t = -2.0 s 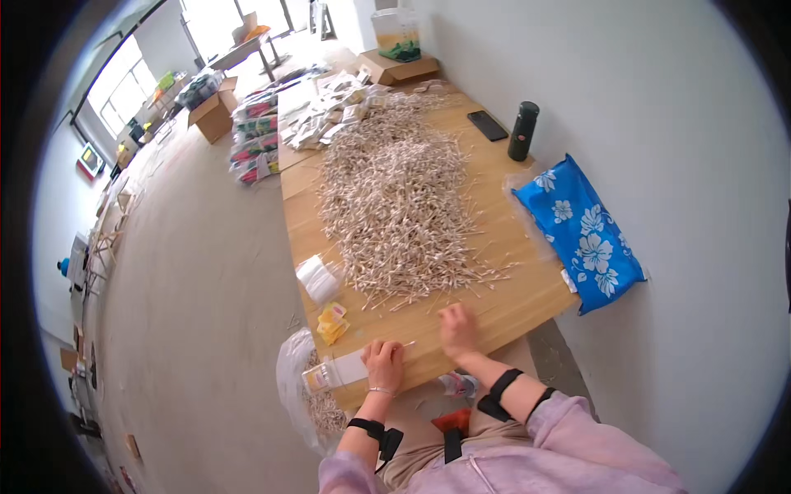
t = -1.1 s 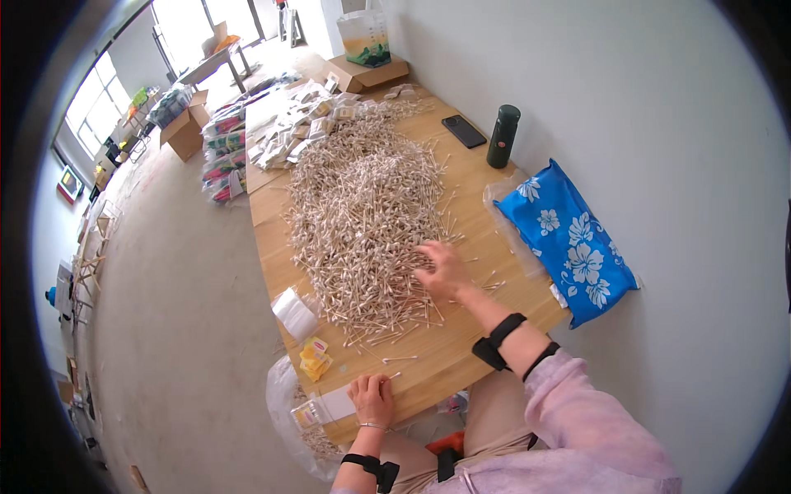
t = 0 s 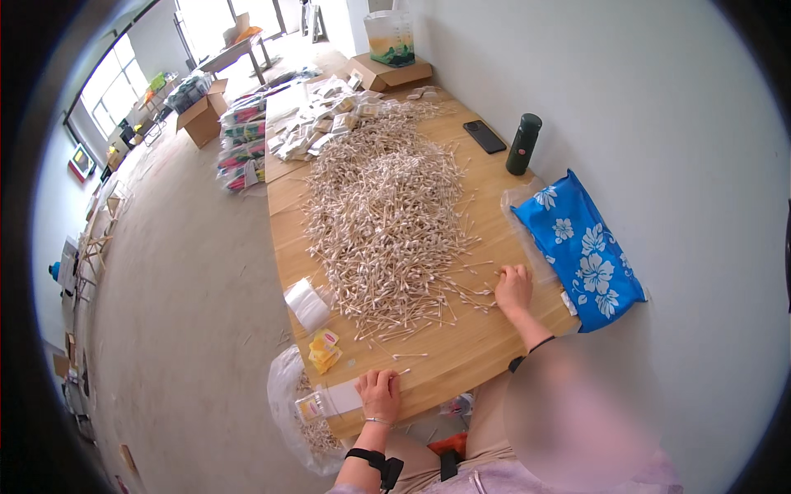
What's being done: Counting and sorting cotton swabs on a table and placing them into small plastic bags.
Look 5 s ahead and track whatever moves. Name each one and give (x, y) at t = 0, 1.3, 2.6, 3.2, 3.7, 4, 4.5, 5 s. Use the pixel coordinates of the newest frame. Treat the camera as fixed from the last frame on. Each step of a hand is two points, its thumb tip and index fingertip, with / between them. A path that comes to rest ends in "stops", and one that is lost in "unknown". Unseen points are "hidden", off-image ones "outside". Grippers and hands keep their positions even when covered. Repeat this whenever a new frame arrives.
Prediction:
left hand: (396, 378)/(394, 376) (398, 373)/(391, 372) (368, 344)/(360, 338) (396, 376)/(388, 370) (392, 374)/(390, 368) (393, 378)/(392, 371) (374, 332)/(361, 325) (374, 363)/(374, 357)
right hand: (500, 276)/(501, 270) (419, 349)/(413, 338) (417, 328)/(410, 315) (425, 333)/(416, 323) (421, 333)/(420, 330) (403, 343)/(399, 341) (413, 333)/(404, 324) (411, 318)/(399, 301)

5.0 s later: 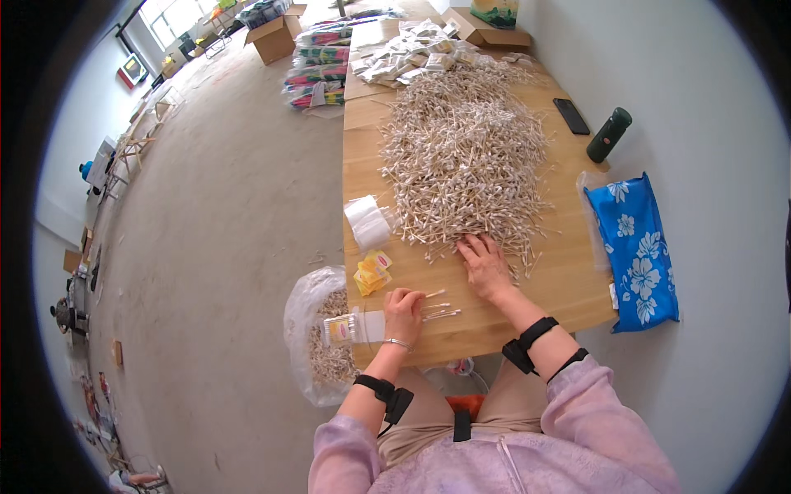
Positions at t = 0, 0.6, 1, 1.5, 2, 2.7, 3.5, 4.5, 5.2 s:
small bunch of cotton swabs: (438, 311) (437, 308) (434, 308) (435, 307) (435, 305) (439, 307) (419, 309) (437, 307) (428, 306)
left hand: (418, 299)/(421, 293) (435, 319)/(422, 293) (432, 319)/(420, 294) (434, 320)/(417, 292) (439, 321)/(417, 288) (442, 320)/(424, 289) (405, 312)/(395, 288) (434, 320)/(423, 294) (401, 303)/(391, 283)
right hand: (468, 264)/(462, 244) (496, 283)/(494, 276) (456, 287)/(451, 278) (477, 261)/(474, 254) (457, 291)/(447, 284) (451, 298)/(449, 294) (429, 310)/(428, 292) (483, 258)/(480, 251) (456, 286)/(451, 273)

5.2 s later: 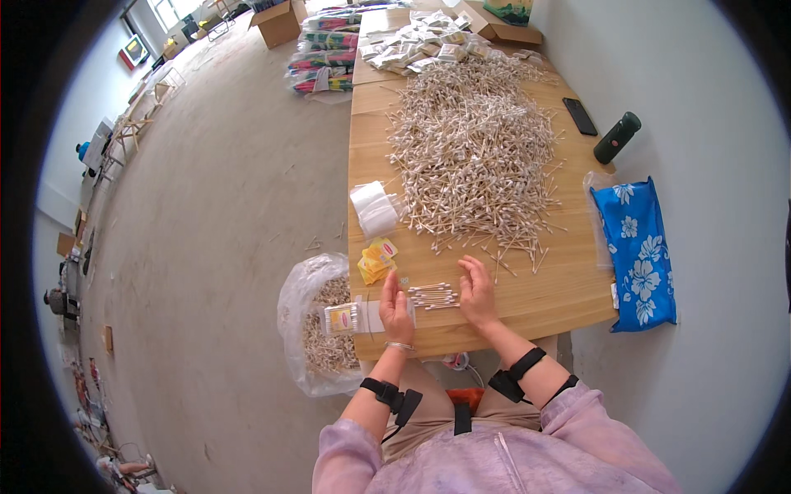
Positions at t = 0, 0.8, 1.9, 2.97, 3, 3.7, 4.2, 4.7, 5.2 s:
small bunch of cotton swabs: (433, 296) (428, 297) (427, 298) (432, 297) (432, 297) (432, 297) (420, 296) (416, 297) (432, 298)
left hand: (404, 293)/(394, 272) (413, 297)/(408, 279) (416, 304)/(415, 299) (317, 318)/(315, 316) (309, 323)/(307, 321) (400, 318)/(387, 293) (423, 312)/(403, 279) (416, 308)/(399, 278) (409, 298)/(406, 293)
right hand: (462, 277)/(457, 264) (434, 320)/(444, 278) (439, 300)/(440, 296) (492, 277)/(502, 264) (491, 276)/(499, 264) (454, 274)/(445, 266) (435, 289)/(432, 284) (429, 291)/(431, 288) (454, 290)/(450, 287)

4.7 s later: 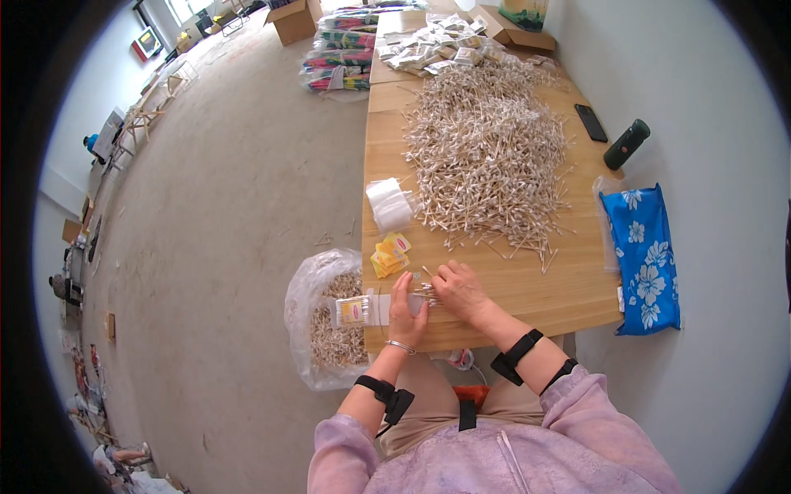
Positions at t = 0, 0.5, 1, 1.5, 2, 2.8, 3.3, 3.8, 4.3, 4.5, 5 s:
small bunch of cotton swabs: (426, 293) (442, 295) (437, 295) (440, 302) (440, 302) (445, 296) (449, 293) (432, 298) (432, 303) (437, 295) (433, 293)
single cotton swab: (428, 273) (430, 275) (443, 280) (457, 267) (459, 264) (459, 264) (455, 265) hidden hidden hidden hidden
left hand: (426, 304)/(410, 274) (418, 295)/(416, 289) (430, 300)/(426, 297) (436, 278)/(437, 272) (439, 280)/(442, 281) (434, 315)/(431, 312) (449, 311)/(439, 277) (417, 291)/(406, 273) (412, 284)/(407, 268) stops
right hand: (438, 288)/(440, 285) (463, 288)/(460, 284) (441, 292)/(441, 289) (442, 295)/(443, 294) (443, 296)/(439, 296) (458, 325)/(461, 321) (470, 264)/(465, 256) (441, 302)/(444, 277) (434, 328)/(441, 286) (438, 317)/(450, 274) (430, 323)/(446, 277)

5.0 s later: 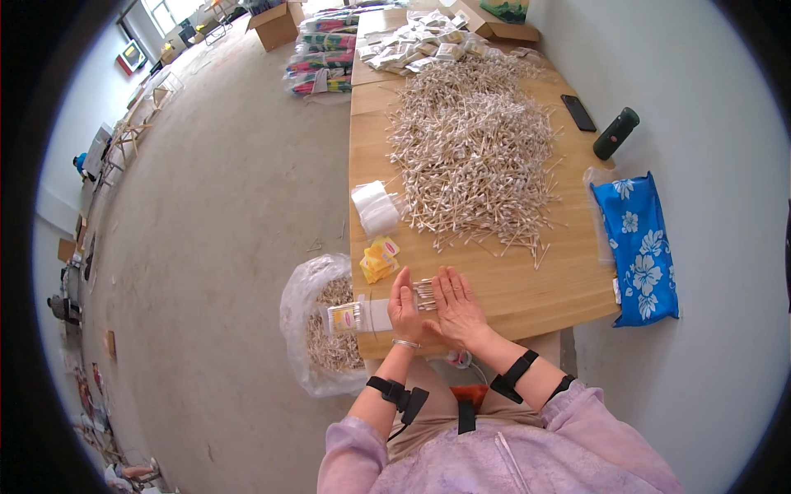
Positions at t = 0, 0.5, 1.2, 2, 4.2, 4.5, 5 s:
right hand: (424, 325)/(437, 277) (422, 319)/(429, 273) (428, 322)/(437, 277) (427, 308)/(431, 273) (429, 336)/(440, 289) (431, 326)/(449, 282) (426, 340)/(430, 296)

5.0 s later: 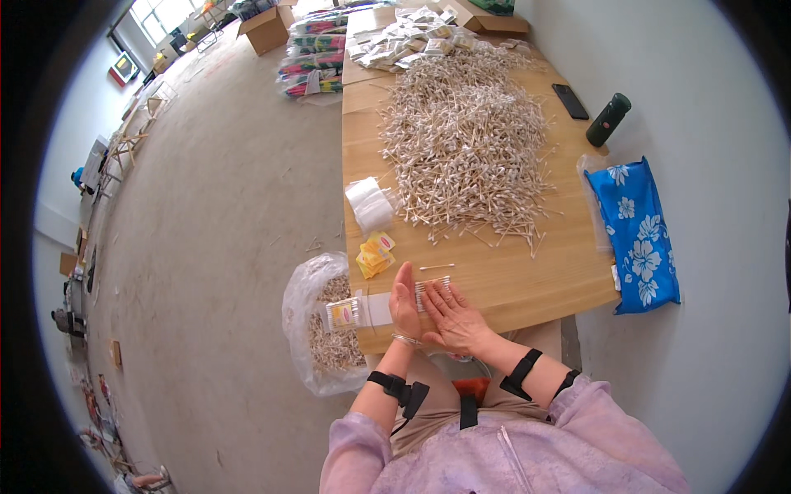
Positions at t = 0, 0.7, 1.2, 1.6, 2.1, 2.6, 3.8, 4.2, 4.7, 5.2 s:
right hand: (425, 334)/(427, 290) (431, 325)/(443, 279) unknown

